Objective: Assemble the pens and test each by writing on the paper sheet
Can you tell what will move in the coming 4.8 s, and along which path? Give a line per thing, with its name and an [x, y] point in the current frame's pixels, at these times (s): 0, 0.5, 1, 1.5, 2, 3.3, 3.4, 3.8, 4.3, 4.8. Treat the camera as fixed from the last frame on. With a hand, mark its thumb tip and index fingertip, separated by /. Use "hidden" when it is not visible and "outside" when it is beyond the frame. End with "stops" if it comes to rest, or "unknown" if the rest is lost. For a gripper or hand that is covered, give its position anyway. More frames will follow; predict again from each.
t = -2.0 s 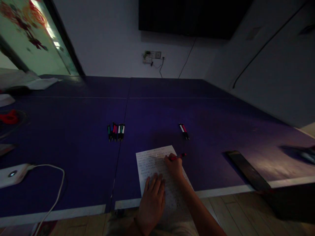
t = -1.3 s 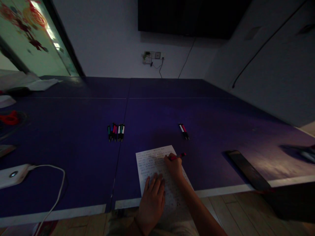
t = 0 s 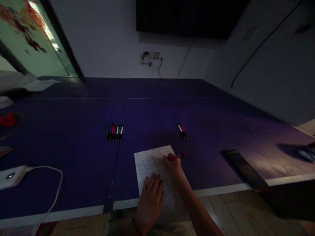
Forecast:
pink and black pen: [176, 157] [175, 157] [175, 157] [176, 157] [175, 157] [161, 139] [161, 140] [154, 144] [155, 143] [153, 148]
left hand: [162, 193]/[165, 182] [162, 193]/[165, 182] [162, 193]/[165, 181] [162, 193]/[165, 182] [162, 193]/[165, 182] [147, 134]/[154, 133] [146, 135]/[153, 134] [153, 141]/[154, 138] [154, 143]/[152, 134] [155, 147]/[152, 135]
right hand: [164, 156]/[167, 162] [165, 157]/[167, 163] [166, 157]/[168, 162] [165, 156]/[167, 162] [166, 156]/[168, 162] [170, 135]/[160, 133] [170, 135]/[160, 134] [170, 135]/[157, 136] [171, 135]/[157, 136] [167, 135]/[154, 140]

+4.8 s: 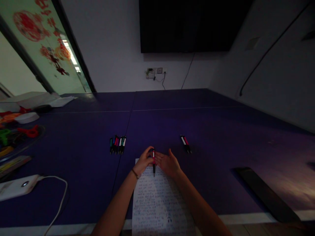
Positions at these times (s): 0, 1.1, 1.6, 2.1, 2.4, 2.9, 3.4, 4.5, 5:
pink and black pen: [154, 161] [159, 153] [175, 143] [178, 144] [179, 144] [182, 144] stops
white and black pen: [124, 144] [124, 144] [124, 144] [124, 144] [124, 144] [124, 144] [124, 144] hidden [146, 149]
left hand: [155, 161]/[154, 148] [156, 152]/[156, 141] [174, 143]/[172, 134] [175, 143]/[174, 135] [176, 142]/[176, 136] [180, 142]/[178, 136] [180, 142]/[179, 136] [125, 144]/[125, 143] [145, 147]/[147, 148]
right hand: [168, 149]/[154, 153] [158, 158]/[160, 163] [156, 165]/[157, 169] [157, 162]/[158, 168] [157, 162]/[158, 168] [158, 161]/[159, 167] [158, 161]/[159, 168] [159, 160]/[160, 166] [162, 152]/[155, 156]

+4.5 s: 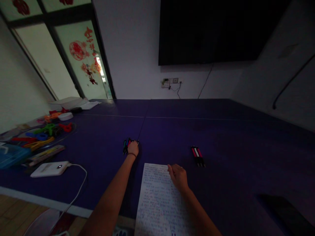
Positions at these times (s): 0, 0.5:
left hand: [137, 147]/[137, 146] [156, 152]/[157, 154]
right hand: [169, 167]/[169, 174] [172, 160]/[165, 163]

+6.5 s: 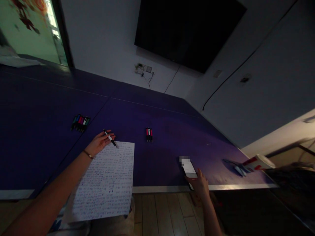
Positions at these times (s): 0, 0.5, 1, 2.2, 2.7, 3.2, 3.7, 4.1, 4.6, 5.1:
white and black pen: [111, 138] [107, 141] [107, 141] [107, 140] [107, 141] [108, 141] [116, 140] [117, 143] [119, 139] [127, 141]
smartphone: [188, 170] [182, 165] [184, 169] hidden hidden hidden [187, 170] stops
left hand: [109, 136]/[111, 131] [108, 137]/[109, 133] [108, 136]/[109, 133] [107, 136]/[109, 132] [108, 137]/[109, 133] [108, 137]/[110, 132] [116, 136]/[117, 131] [118, 139]/[119, 132] [115, 136]/[115, 130] [121, 144]/[118, 142]
right hand: [187, 176]/[197, 168] [179, 172]/[194, 162] [182, 175]/[196, 166] unknown

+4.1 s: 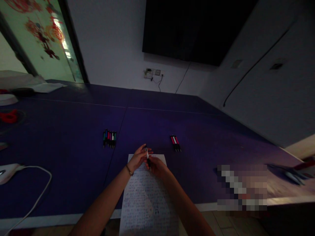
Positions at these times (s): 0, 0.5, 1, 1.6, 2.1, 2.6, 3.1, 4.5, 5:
white and black pen: [148, 157] [148, 152] [157, 154] [155, 153] [153, 154] [152, 153] [151, 155] [154, 156] [149, 155]
left hand: [147, 152]/[146, 144] [145, 149]/[142, 143] [152, 158]/[148, 156] [149, 154]/[147, 157] [147, 152]/[147, 155] [148, 153]/[147, 153] [147, 152]/[147, 159] [150, 155]/[149, 164] [144, 150]/[143, 154]
right hand: [149, 157]/[146, 159] [153, 154]/[150, 158] [167, 149]/[163, 151] [166, 149]/[162, 152] [160, 151]/[158, 154] [163, 149]/[156, 152] [157, 153]/[155, 155] [161, 152]/[157, 156] [156, 153]/[156, 156]

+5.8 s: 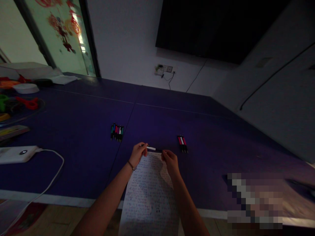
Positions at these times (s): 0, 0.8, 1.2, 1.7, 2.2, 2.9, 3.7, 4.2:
white and black pen: [153, 149] [152, 149] [152, 145] [154, 141] [150, 141] [146, 137] [147, 136] [152, 141]
left hand: [148, 145]/[148, 148] [148, 146]/[147, 148] [147, 144]/[147, 144] [148, 137]/[149, 139] [145, 135]/[147, 137] [145, 135]/[144, 136] [150, 136]/[149, 138] [153, 142]/[152, 145]
right hand: [163, 151]/[162, 153] [161, 152]/[160, 154] [161, 149]/[161, 149] [161, 145]/[161, 143] [158, 147]/[157, 147] [159, 147]/[159, 148] [160, 146]/[161, 145] [161, 143]/[162, 141]

